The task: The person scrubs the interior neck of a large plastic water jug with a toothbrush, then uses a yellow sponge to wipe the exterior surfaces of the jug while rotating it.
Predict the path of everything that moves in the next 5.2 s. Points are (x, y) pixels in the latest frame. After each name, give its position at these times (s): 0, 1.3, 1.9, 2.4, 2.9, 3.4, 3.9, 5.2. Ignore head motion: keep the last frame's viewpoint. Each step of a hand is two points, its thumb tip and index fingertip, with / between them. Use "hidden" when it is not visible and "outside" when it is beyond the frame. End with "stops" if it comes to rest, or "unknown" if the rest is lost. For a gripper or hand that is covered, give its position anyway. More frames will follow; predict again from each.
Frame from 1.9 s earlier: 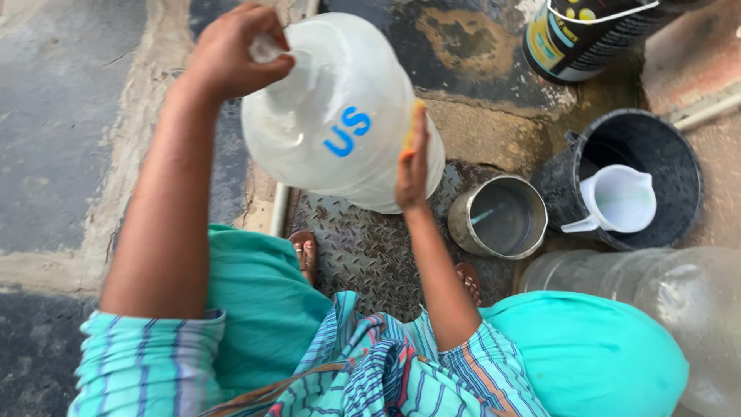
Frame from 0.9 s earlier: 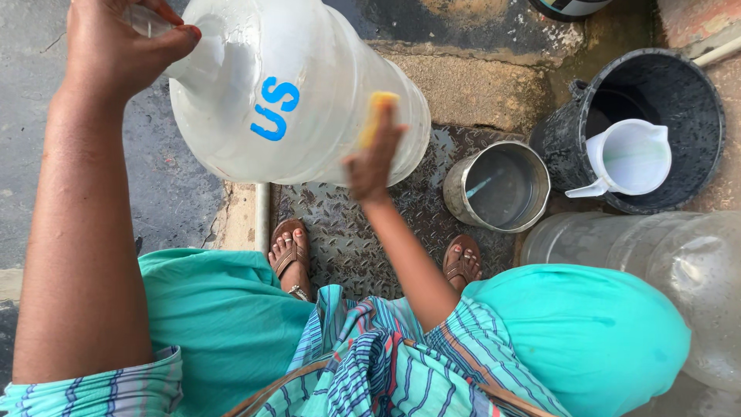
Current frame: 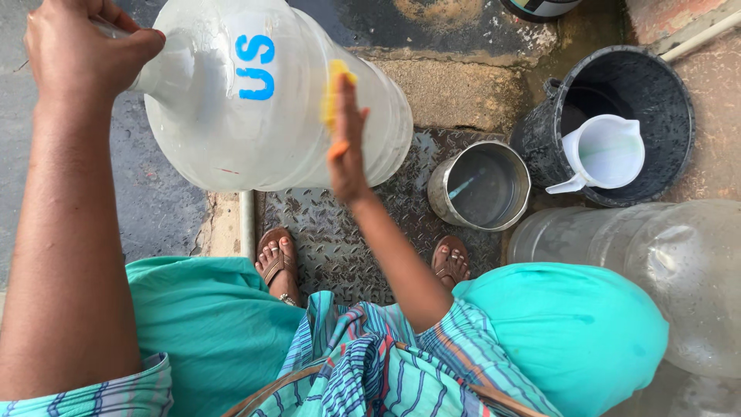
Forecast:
large translucent water jug with blue US lettering: (276, 95) (263, 85) (259, 97) (261, 92) (282, 90) (283, 86) (287, 83) (290, 94)
yellow sponge: (336, 90) (285, 154) (232, 177) (363, 113) (390, 125) (355, 99) (411, 150) hidden
left hand: (148, 47)/(127, 33) (165, 22)/(127, 9) (169, 29)/(127, 10) (164, 41)/(129, 23) (165, 50)/(140, 35) (152, 38)/(134, 8) (154, 39)/(138, 21) (153, 22)/(119, 8)
right hand: (345, 152)/(347, 91) (257, 208)/(298, 143) (214, 247)/(215, 178) (355, 131)/(371, 93) (370, 147)/(400, 112) (338, 158)/(357, 108) (444, 121)/(397, 126) (448, 132)/(406, 130)

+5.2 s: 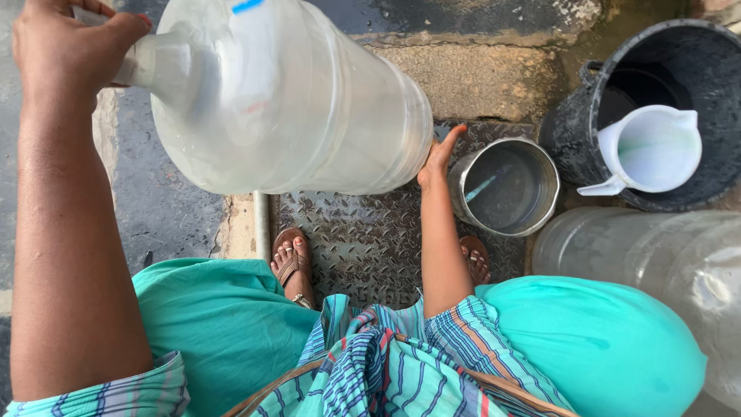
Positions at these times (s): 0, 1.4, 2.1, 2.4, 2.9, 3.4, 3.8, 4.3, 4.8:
large translucent water jug with blue US lettering: (287, 98) (275, 111) (269, 112) (267, 117) (261, 125) (263, 121) (276, 127) (268, 99) (275, 96)
yellow sponge: hidden (392, 98) (298, 51) (276, 158) (252, 58) (292, 107) (353, 96) (398, 113) (303, 124)
left hand: (136, 30)/(101, 16) (168, 71)/(125, 31) (164, 62)/(125, 42) (160, 53)/(123, 35) (188, 49)/(145, 27) (191, 54)/(151, 28) (182, 76)/(145, 46) (132, 57)/(93, 36) (131, 59)/(94, 47)
right hand: (465, 128)/(421, 125) (407, 98)/(397, 71) (306, 82)/(311, 29) (230, 215)/(279, 153) (216, 143)/(247, 66) (272, 175)/(282, 110) (380, 108)/(355, 69) (385, 131)/(407, 95) (288, 204)/(307, 137)

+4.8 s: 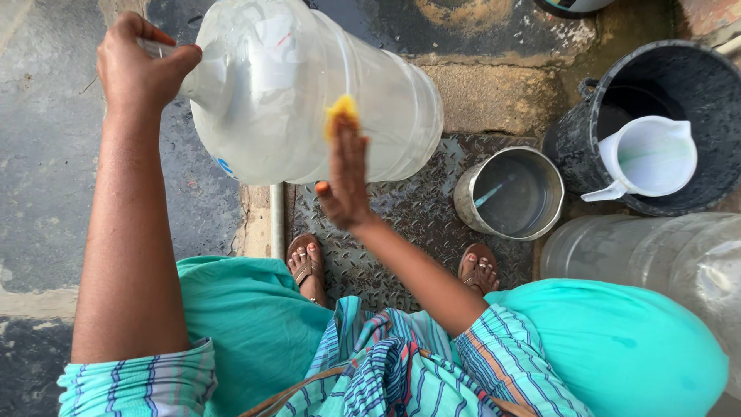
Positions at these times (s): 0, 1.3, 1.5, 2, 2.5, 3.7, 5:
large translucent water jug with blue US lettering: (310, 95) (311, 98) (307, 98) (313, 104) (319, 108) (298, 123) (318, 156)
yellow sponge: (342, 114) (431, 150) (436, 128) (440, 158) (365, 86) (346, 79) (253, 177)
left hand: (188, 60)/(159, 49) (166, 47)/(153, 44) (173, 46)/(155, 49) (173, 48)/(150, 61) (198, 71)/(157, 61) (220, 76)/(185, 53) (241, 82)/(219, 65)
right hand: (326, 187)/(344, 127) (408, 171)/(437, 145) (423, 147)/(441, 121) (473, 138)/(430, 137) (372, 133)/(371, 82) (354, 155)/(355, 88) (254, 264)/(254, 178)

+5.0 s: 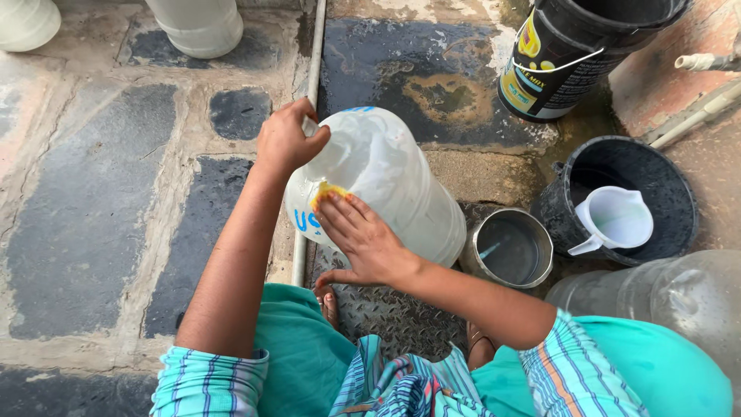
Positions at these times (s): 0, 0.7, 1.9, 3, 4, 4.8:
large translucent water jug with blue US lettering: (374, 188) (369, 177) (372, 161) (373, 158) stops
yellow sponge: (329, 198) (387, 170) (403, 205) (364, 188) (403, 162) (462, 174)
left hand: (328, 131)/(312, 120) (301, 120)/(290, 114) (308, 109)/(285, 104) (317, 110)/(301, 108) (300, 117)/(289, 112) (290, 119)/(283, 115)
right hand: (321, 269)/(328, 199) (366, 202)/(394, 164) (374, 232)/(408, 199) (332, 240)/(353, 187) (378, 203)/(409, 163) (454, 183)/(464, 169)

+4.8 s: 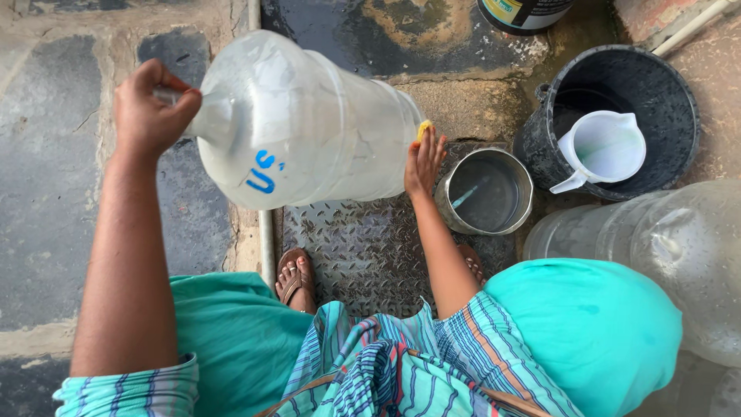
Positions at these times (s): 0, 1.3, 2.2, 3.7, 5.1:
large translucent water jug with blue US lettering: (303, 124) (310, 124) (297, 127) (288, 128) (308, 110)
yellow sponge: (424, 130) (399, 104) (305, 123) (274, 183) (351, 111)
left hand: (189, 96)/(179, 92) (171, 97)/(165, 92) (173, 94)/(157, 92) (210, 95)/(179, 81) (206, 83)/(182, 72)
right hand: (413, 142)/(428, 122) (393, 118)/(391, 97) (303, 191)/(314, 130) (244, 251)/(254, 180) (330, 171)/(354, 123)

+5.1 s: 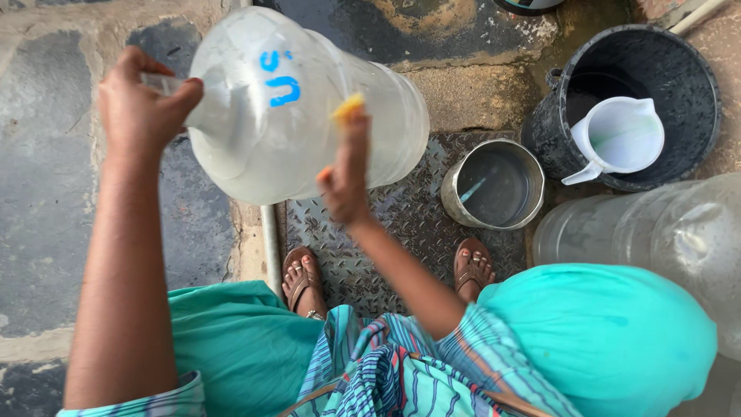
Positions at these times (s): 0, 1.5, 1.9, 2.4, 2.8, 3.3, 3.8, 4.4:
large translucent water jug with blue US lettering: (303, 108) (300, 108) (296, 113) (296, 117) (287, 130) (280, 114) (280, 120) (283, 124)
yellow sponge: (348, 109) (427, 128) (342, 105) (328, 129) (390, 109) (307, 161) (289, 122) (253, 114)
left hand: (190, 84)/(163, 73) (167, 75)/(143, 74) (163, 80)/(136, 83) (172, 83)/(138, 58) (189, 108)/(154, 89) (180, 77)/(152, 69) (194, 82)/(167, 76) (201, 78)/(181, 72)
right hand: (328, 176)/(353, 121) (454, 121)/(423, 113) (335, 163)/(354, 115) (324, 206)/(337, 143) (393, 112)/(388, 96) (293, 219)/(313, 156) (296, 198)/(299, 129) (218, 185)/(229, 123)

